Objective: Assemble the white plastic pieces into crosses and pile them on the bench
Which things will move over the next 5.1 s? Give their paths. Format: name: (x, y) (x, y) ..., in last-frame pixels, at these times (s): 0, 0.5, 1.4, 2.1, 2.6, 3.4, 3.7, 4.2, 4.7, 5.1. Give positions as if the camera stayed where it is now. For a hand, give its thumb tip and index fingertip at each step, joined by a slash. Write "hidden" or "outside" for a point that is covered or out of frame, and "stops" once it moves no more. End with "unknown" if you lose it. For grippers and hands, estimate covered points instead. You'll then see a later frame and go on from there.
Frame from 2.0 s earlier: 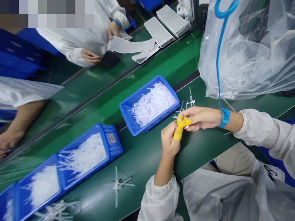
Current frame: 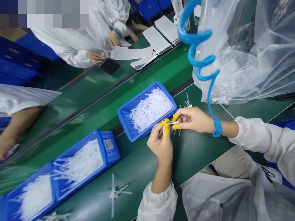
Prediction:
left hand: (167, 124)/(167, 124) (170, 124)/(171, 121) (173, 125)/(174, 122) (172, 125)/(175, 122) (172, 124)/(171, 120) (171, 125)/(175, 122) (172, 123)/(169, 120) (174, 125)/(168, 120) (175, 125)/(171, 122) (174, 124)/(169, 120)
right hand: (173, 128)/(175, 123) (174, 122)/(175, 120) (176, 123)/(178, 121) (176, 124)/(180, 120) (176, 124)/(178, 121) (176, 123)/(177, 121) (176, 124)/(177, 122) (177, 123)/(175, 122) (179, 123)/(179, 123) (178, 123)/(176, 122)

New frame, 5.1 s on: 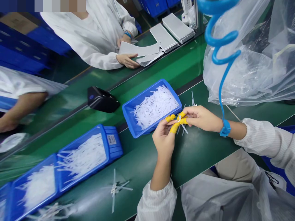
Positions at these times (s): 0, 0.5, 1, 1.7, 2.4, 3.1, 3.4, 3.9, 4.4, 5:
left hand: (178, 123)/(173, 119) (176, 122)/(172, 119) (178, 122)/(176, 119) (178, 122)/(175, 121) (179, 123)/(175, 122) (179, 123)/(175, 124) (164, 137)/(168, 136) (179, 123)/(179, 121) (179, 125)/(179, 122) (180, 124)/(183, 122)
right hand: (183, 123)/(181, 121) (183, 118)/(179, 118) (182, 118)/(176, 116) (181, 121)/(180, 119) (183, 122)/(179, 121) (184, 123)/(181, 121) (184, 123)/(182, 122) stops

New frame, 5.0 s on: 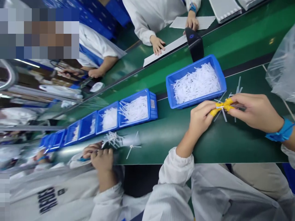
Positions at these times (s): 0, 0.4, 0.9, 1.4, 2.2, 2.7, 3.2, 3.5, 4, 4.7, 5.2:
white plastic cross assembly: (222, 107) (223, 107) (221, 105) (222, 107) (221, 103) (220, 103) (220, 105) (219, 106) (221, 106) (222, 103) (221, 101)
left hand: (219, 109)/(222, 108) (220, 109)/(223, 108) (217, 107)/(219, 106) (217, 108)/(220, 109) (220, 106)/(216, 104) (218, 106)/(216, 104) (218, 109)/(216, 107) (219, 111)/(216, 107) (220, 110)/(218, 106) (218, 106)/(218, 104) (215, 104)/(213, 103)
right hand: (228, 108)/(226, 108) (226, 108)/(226, 108) (228, 106)/(224, 104) (227, 107)/(227, 110) (224, 108)/(221, 103) (225, 107)/(221, 104) (223, 109)/(221, 106) (223, 110)/(221, 107) (221, 111)/(221, 108) (223, 105)/(223, 105) (242, 91)/(227, 96)

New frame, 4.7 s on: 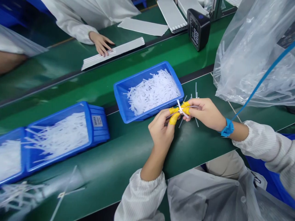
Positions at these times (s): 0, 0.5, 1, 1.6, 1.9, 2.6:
white plastic cross assembly: (181, 110) (178, 109) (174, 109) (181, 112) stops
left hand: (177, 114)/(178, 111) (174, 113)/(173, 111) (171, 110)/(173, 113) (179, 114)/(179, 113) (183, 115)/(179, 115) (179, 114)/(179, 113)
right hand: (180, 113)/(182, 112) (191, 99)/(183, 103) (181, 114)/(176, 105) (181, 115)/(178, 113) (181, 116)/(178, 116) (181, 115)/(176, 114)

